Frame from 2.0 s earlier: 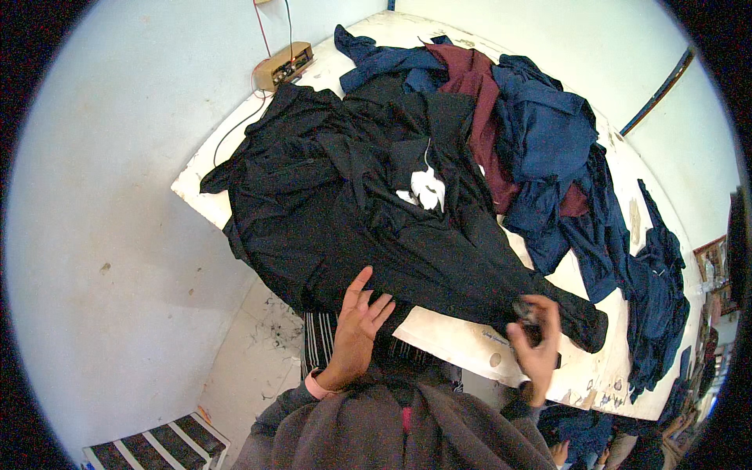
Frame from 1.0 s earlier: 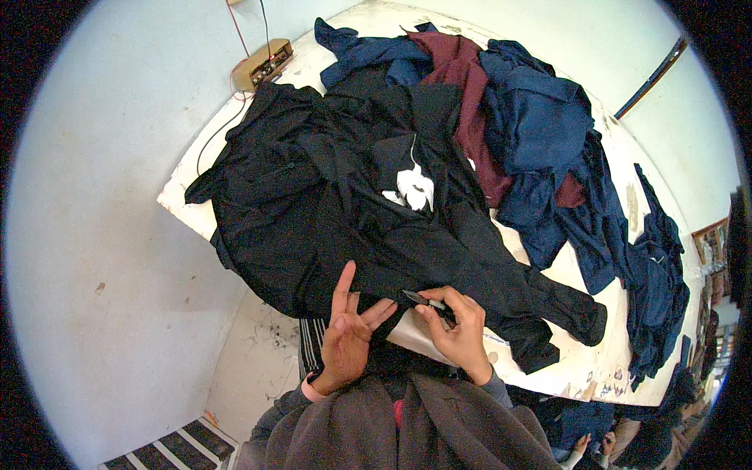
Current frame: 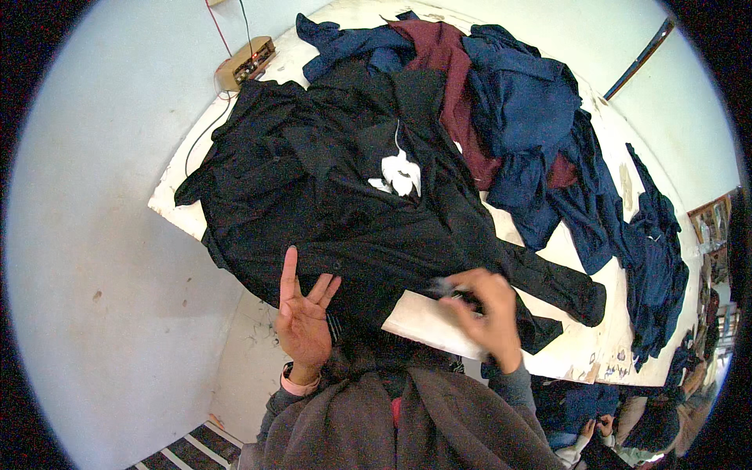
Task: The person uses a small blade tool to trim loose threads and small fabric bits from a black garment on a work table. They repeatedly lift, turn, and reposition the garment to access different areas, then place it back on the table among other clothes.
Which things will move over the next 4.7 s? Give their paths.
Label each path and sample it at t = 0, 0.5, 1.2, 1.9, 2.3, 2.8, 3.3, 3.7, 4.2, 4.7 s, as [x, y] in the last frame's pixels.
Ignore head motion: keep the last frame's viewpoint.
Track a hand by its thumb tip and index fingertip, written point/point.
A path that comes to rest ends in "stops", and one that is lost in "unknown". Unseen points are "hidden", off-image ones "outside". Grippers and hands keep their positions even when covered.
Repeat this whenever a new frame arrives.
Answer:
black button-up garment: [353, 223] [355, 228] [349, 220] [363, 197] [360, 198] [373, 189] [366, 188] [366, 187] [355, 153] [391, 155]
small black thread snips: [456, 293] [405, 285] [497, 268] [471, 228] [465, 238] [463, 244] [464, 244] [463, 245] [445, 251] [446, 248]
left hand: [282, 304]/[291, 252] [282, 305]/[292, 251] [242, 311]/[253, 246] [314, 181]/[314, 167] [320, 166]/[321, 160] [328, 136]/[328, 139] [325, 135]/[327, 137] [326, 135]/[328, 136] [406, 175]/[360, 144] [389, 163]/[332, 132]
right hand: [448, 297]/[457, 278] [413, 296]/[413, 279] [504, 276]/[501, 260] [470, 233]/[466, 221] [458, 240]/[456, 227] [459, 243]/[456, 231] [460, 244]/[456, 231] [458, 244]/[455, 232] [444, 246]/[443, 222] [439, 247]/[448, 217]

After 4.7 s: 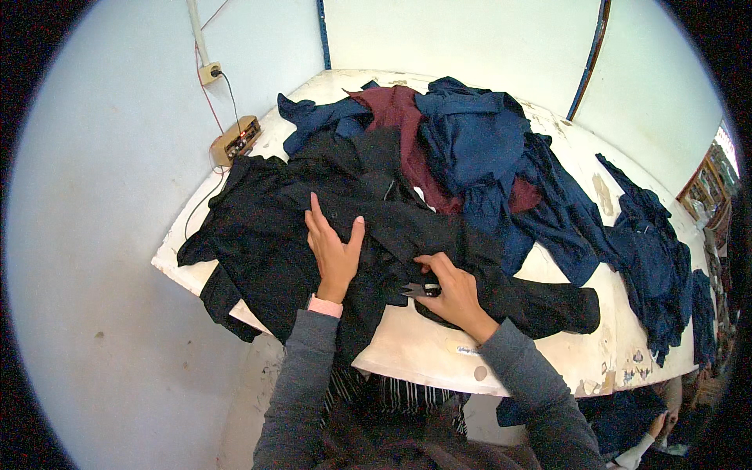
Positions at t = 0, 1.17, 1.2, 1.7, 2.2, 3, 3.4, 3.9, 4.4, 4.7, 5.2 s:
black button-up garment: [358, 211] [348, 255] [347, 251] [346, 249] [350, 253] [358, 267] [366, 268] stops
small black thread snips: [422, 290] [444, 290] [444, 287] [429, 278] [428, 295] [475, 345] [451, 339] [448, 337] [438, 349] [460, 335] [440, 335]
left hand: [358, 219]/[306, 196] [399, 311]/[413, 302] [392, 296]/[407, 290] [383, 271]/[390, 287] [381, 278]/[389, 293] [399, 296]/[398, 320] [392, 299]/[394, 316] [386, 294]/[388, 319] [404, 313]/[410, 328] [385, 299]/[394, 320] [384, 296]/[392, 316]
right hand: [416, 292]/[419, 261] [435, 279]/[437, 272] [438, 278]/[440, 271] [427, 289]/[433, 268] [426, 304]/[431, 286] [453, 345]/[467, 326] [447, 347]/[456, 332] [443, 343]/[452, 332] [456, 348]/[452, 327] [450, 343]/[462, 325] [441, 343]/[444, 332]

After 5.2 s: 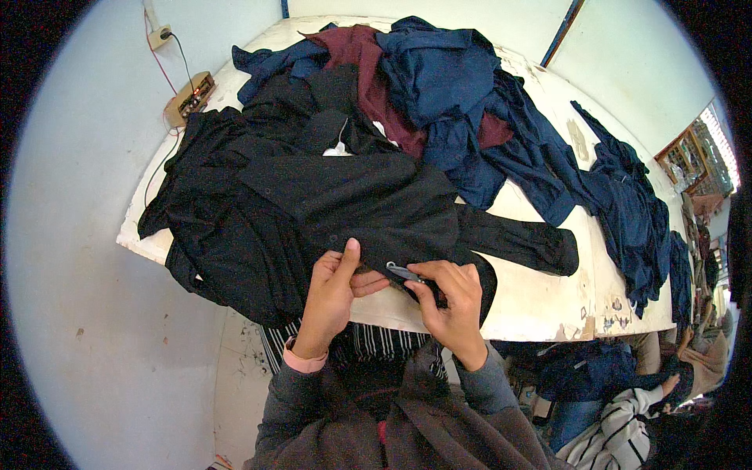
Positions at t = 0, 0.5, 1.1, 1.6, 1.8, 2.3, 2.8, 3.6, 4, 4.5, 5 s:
small black thread snips: [410, 275] [397, 263] [396, 262] [409, 281] [407, 287] [401, 287] [397, 268] [435, 262] [440, 293] [433, 272] [432, 283]
left hand: [347, 236]/[358, 258] [335, 228]/[335, 224] [372, 291]/[362, 257] [373, 292]/[351, 248] [370, 290]/[347, 247] [365, 283]/[344, 241] [359, 301]/[353, 291] [400, 323]/[406, 318] [405, 299]/[396, 288] [405, 297]/[411, 278] [407, 292]/[417, 263]
right hand: [412, 283]/[414, 271] [399, 272]/[404, 256] [401, 273]/[405, 256] [407, 291]/[414, 275] [409, 296]/[415, 281] [401, 296]/[406, 282] [399, 277]/[405, 263] [420, 264]/[430, 250] [407, 302]/[413, 283] [421, 276]/[431, 265] [416, 286]/[440, 283]

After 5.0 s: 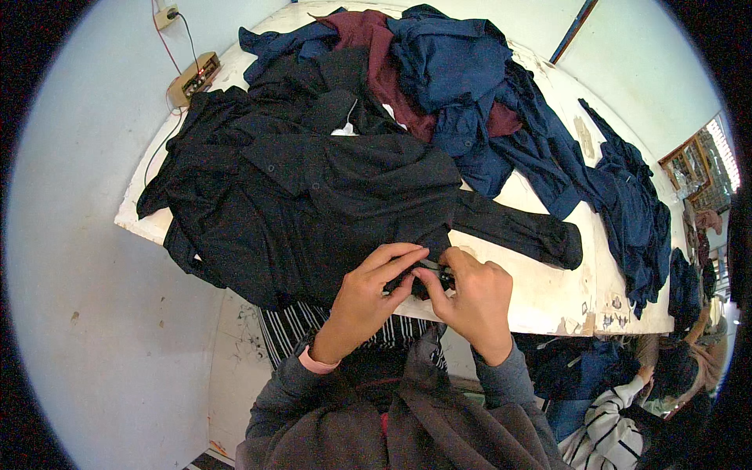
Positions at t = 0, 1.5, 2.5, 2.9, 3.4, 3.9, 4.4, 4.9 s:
black button-up garment: [327, 196] [328, 195] [325, 191] [327, 192] [364, 205] [337, 263] [352, 191] [333, 187]
left hand: [411, 277]/[423, 248] [406, 289]/[397, 240] [401, 284]/[407, 224] [403, 286]/[408, 225] [353, 249]/[375, 225] [169, 199]/[178, 195] [298, 161]/[286, 124] [390, 264]/[369, 247]
right hand: [420, 271]/[445, 269] [424, 260]/[426, 256] [420, 257]/[439, 260] [424, 265]/[441, 266] [634, 326]/[635, 309] [658, 269]/[653, 269] [570, 236]/[576, 227] [419, 273]/[421, 246]

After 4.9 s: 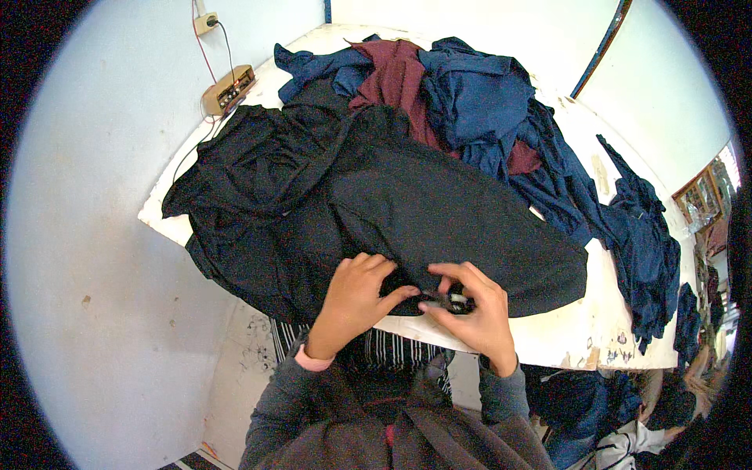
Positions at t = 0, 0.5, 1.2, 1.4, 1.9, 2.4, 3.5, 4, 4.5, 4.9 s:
black button-up garment: [364, 211] [374, 213] [368, 215] [367, 215] [366, 214] [369, 216] [351, 212] [394, 205] [390, 217] [377, 221]
small black thread snips: [447, 302] [475, 287] [426, 300] [403, 296] [445, 283] [432, 297] [571, 269] [626, 230] [523, 279] [401, 252]
left hand: [411, 290]/[393, 272] [419, 289]/[405, 274] [368, 292]/[362, 291] [375, 297]/[367, 296] [397, 323]/[384, 316] [393, 314]/[385, 306] [273, 208]/[261, 188] [317, 120]/[308, 98] [325, 290]/[319, 263] [311, 278]/[302, 254]
right hand: [438, 300]/[442, 275] [459, 284]/[461, 282] [422, 305]/[432, 291] [403, 302]/[410, 291] [436, 289]/[447, 276] [428, 305]/[438, 291] [565, 272]/[570, 243] [618, 240]/[630, 215] [504, 275]/[500, 256] [411, 257]/[399, 241]

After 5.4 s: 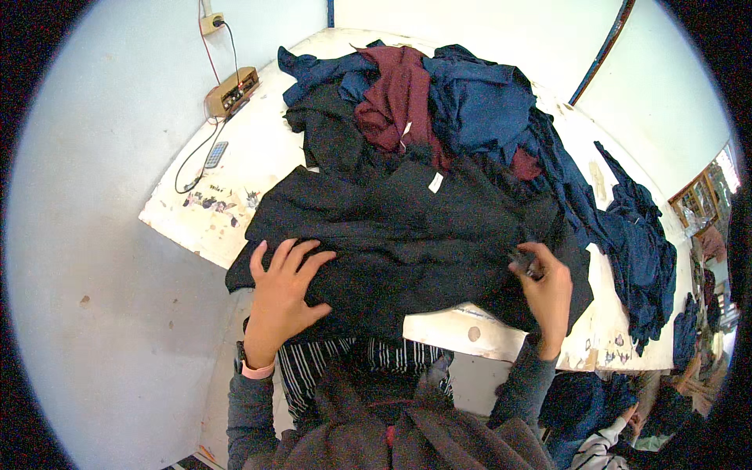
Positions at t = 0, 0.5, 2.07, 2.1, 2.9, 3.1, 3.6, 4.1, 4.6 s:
small black thread snips: [528, 264] [455, 302] [420, 305] [428, 303] [405, 310] [405, 306] [433, 305] [422, 328] [426, 337]
left hand: [325, 310]/[327, 257] [355, 325]/[342, 278] [356, 319]/[339, 287] [359, 322]/[341, 292] [367, 320]/[351, 295] [368, 323]/[356, 291] [351, 316]/[332, 291] [337, 327]/[316, 320] [336, 334]/[321, 325]
right hand: [519, 268]/[522, 248] [430, 310]/[434, 288] [395, 310]/[402, 305] [400, 309]/[406, 307] [395, 317]/[406, 301] [398, 314]/[410, 299] [410, 312]/[411, 281] [417, 325]/[413, 313] [416, 331]/[417, 326]

